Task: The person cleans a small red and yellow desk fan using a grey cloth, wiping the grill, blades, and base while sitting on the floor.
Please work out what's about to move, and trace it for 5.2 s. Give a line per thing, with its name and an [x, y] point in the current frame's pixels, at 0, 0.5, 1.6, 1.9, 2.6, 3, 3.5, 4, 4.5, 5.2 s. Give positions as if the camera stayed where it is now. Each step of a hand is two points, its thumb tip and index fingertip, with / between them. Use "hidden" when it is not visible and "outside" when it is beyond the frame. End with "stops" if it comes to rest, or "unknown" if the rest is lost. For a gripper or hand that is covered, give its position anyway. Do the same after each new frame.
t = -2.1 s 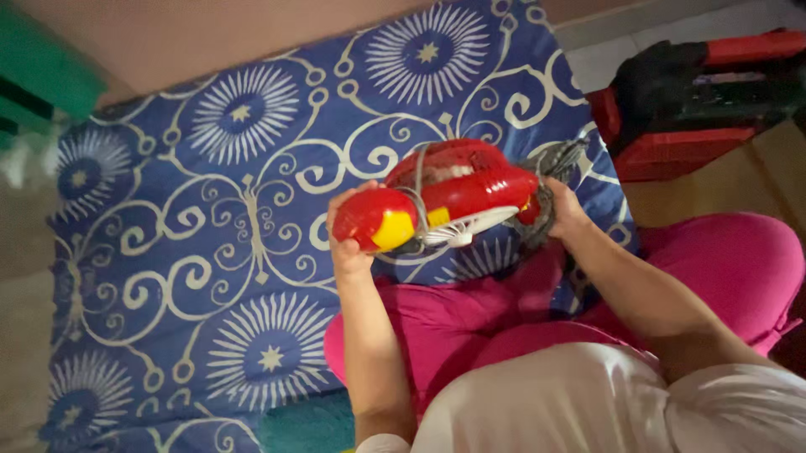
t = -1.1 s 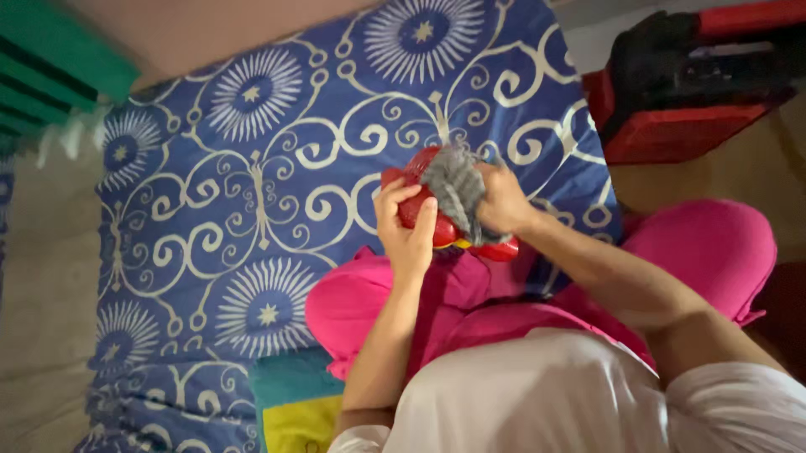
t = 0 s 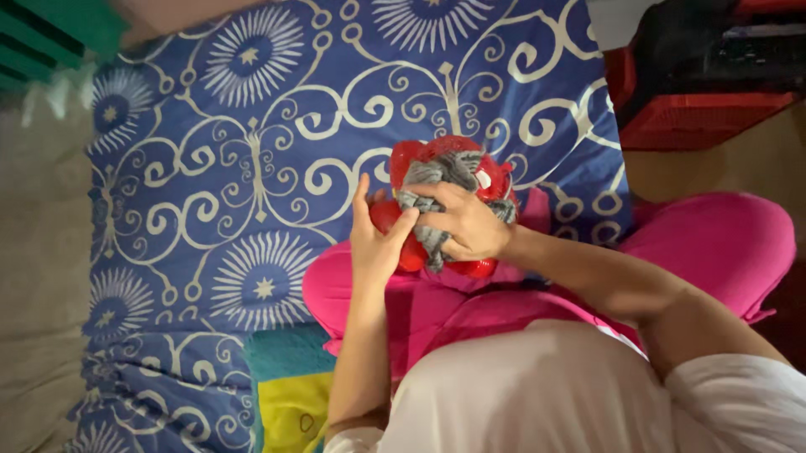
red and yellow desk fan: [438, 208] [464, 224] [472, 215] [465, 209] [480, 199] [496, 173] [478, 152] [468, 193] [436, 164] [452, 164]
grey cloth: [443, 195] [461, 164] [437, 151] [520, 169] [515, 149] [547, 147] [511, 135] [509, 140] [490, 168] [552, 168]
left hand: [409, 212]/[365, 179] [429, 241]/[431, 233] [466, 293]/[448, 267] [440, 258]/[436, 246] [473, 243]/[462, 192] [494, 160]/[468, 130] [484, 123]/[456, 99] [432, 103]/[410, 84] [459, 188]/[416, 162] [407, 195]/[385, 186]
right hand: [438, 240]/[416, 224] [454, 172]/[439, 158] [445, 152]/[455, 158] [506, 161]/[508, 168] [515, 143]/[513, 154] [541, 122]/[539, 141] [518, 138]/[511, 116] [511, 135]/[506, 114] [503, 196]/[502, 145] [548, 187]/[534, 178]

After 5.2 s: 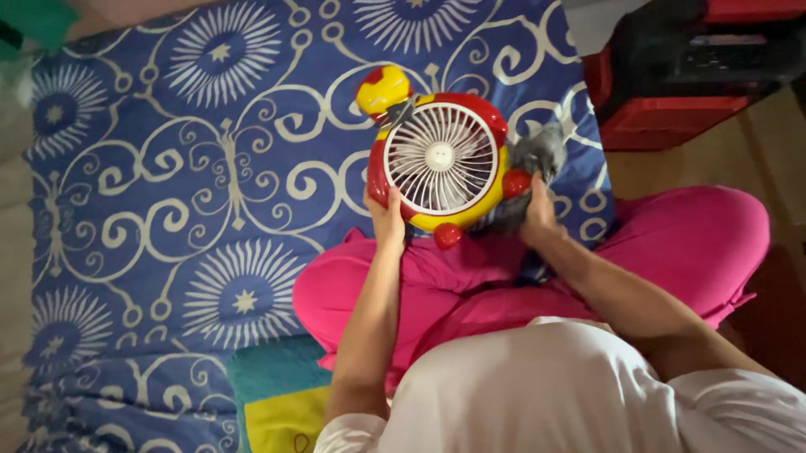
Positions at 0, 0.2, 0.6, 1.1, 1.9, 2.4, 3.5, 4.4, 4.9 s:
red and yellow desk fan: [438, 157] [433, 149] [432, 156] [437, 162] [468, 157] [450, 162] [431, 151] [499, 151] [601, 140]
grey cloth: [534, 164] [519, 196] [481, 228] [470, 125] [423, 127] [490, 163] [519, 175] [548, 101] [620, 120]
left hand: [393, 186]/[370, 179] [395, 195]/[374, 190] [417, 195]/[386, 177] [410, 183]/[400, 165] [388, 199]/[373, 162] [419, 177]/[381, 153] [356, 161]/[373, 170] [434, 120]/[397, 95] [598, 128]/[564, 82]
right hand: [531, 180]/[517, 174] [504, 183]/[489, 181] [469, 235]/[474, 229] [465, 162]/[473, 130] [411, 182]/[404, 159] [508, 203]/[509, 198] [512, 137]/[492, 148] [543, 93]/[530, 69] [614, 100]/[619, 76]

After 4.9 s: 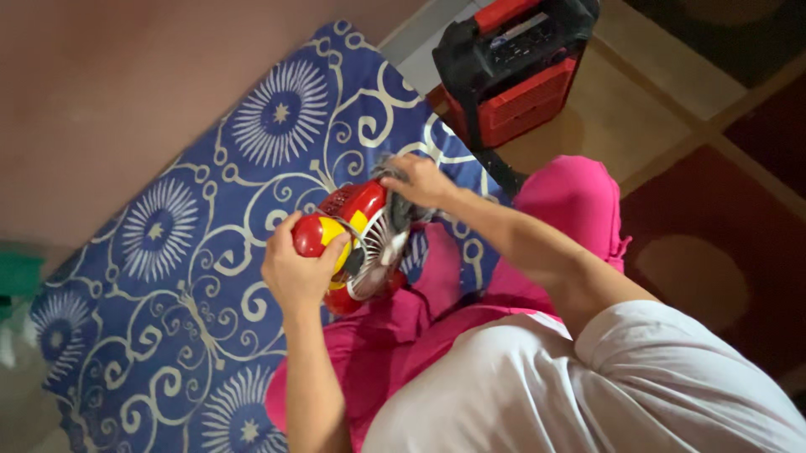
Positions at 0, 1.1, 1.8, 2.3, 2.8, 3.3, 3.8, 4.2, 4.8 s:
red and yellow desk fan: [355, 242] [347, 45] outside outside [332, 4] [332, 70] [355, 106] [383, 142] [358, 313]
grey cloth: [401, 195] outside outside outside outside outside outside outside outside
black and red portable speaker: [516, 73] [497, 24] outside outside outside outside stops
left hand: [344, 237]/[296, 218] [316, 34]/[296, 12] outside outside [389, 7]/outside [387, 96]/[372, 60] [404, 112]/[398, 96] [443, 129]/[433, 116] [393, 289]/[342, 314]
right hand: [383, 185]/[380, 164] [499, 34]/outside outside outside outside outside outside outside outside

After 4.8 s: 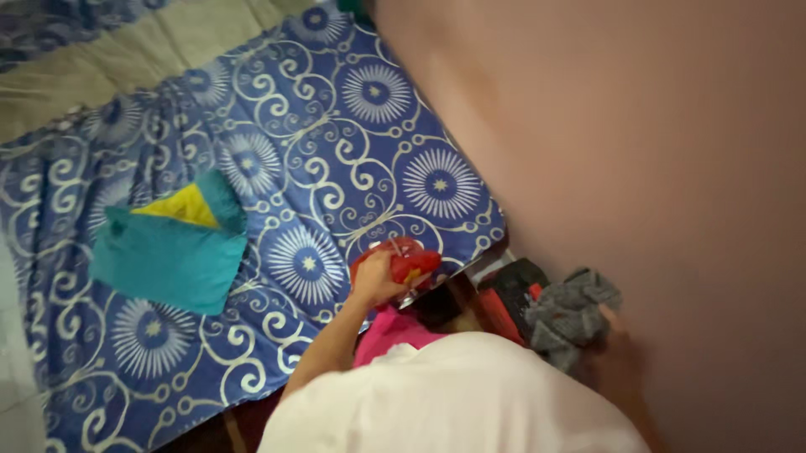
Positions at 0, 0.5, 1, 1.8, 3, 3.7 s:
red and yellow desk fan: [398, 267] [230, 268] [35, 234] [40, 195] [59, 198] [69, 180]
grey cloth: [569, 317] [395, 201] [196, 184] [148, 182] [151, 192] [159, 203]
left hand: [409, 286]/[398, 257] [218, 287]/[176, 265] [66, 264]/[8, 245] outside [27, 227]/[1, 193] [23, 223]/[4, 189]
right hand: [598, 308]/[586, 296] [419, 174]/[397, 171] [201, 162]/[188, 168] [151, 163]/[133, 173] [139, 171]/[129, 179] [149, 166]/[131, 167]

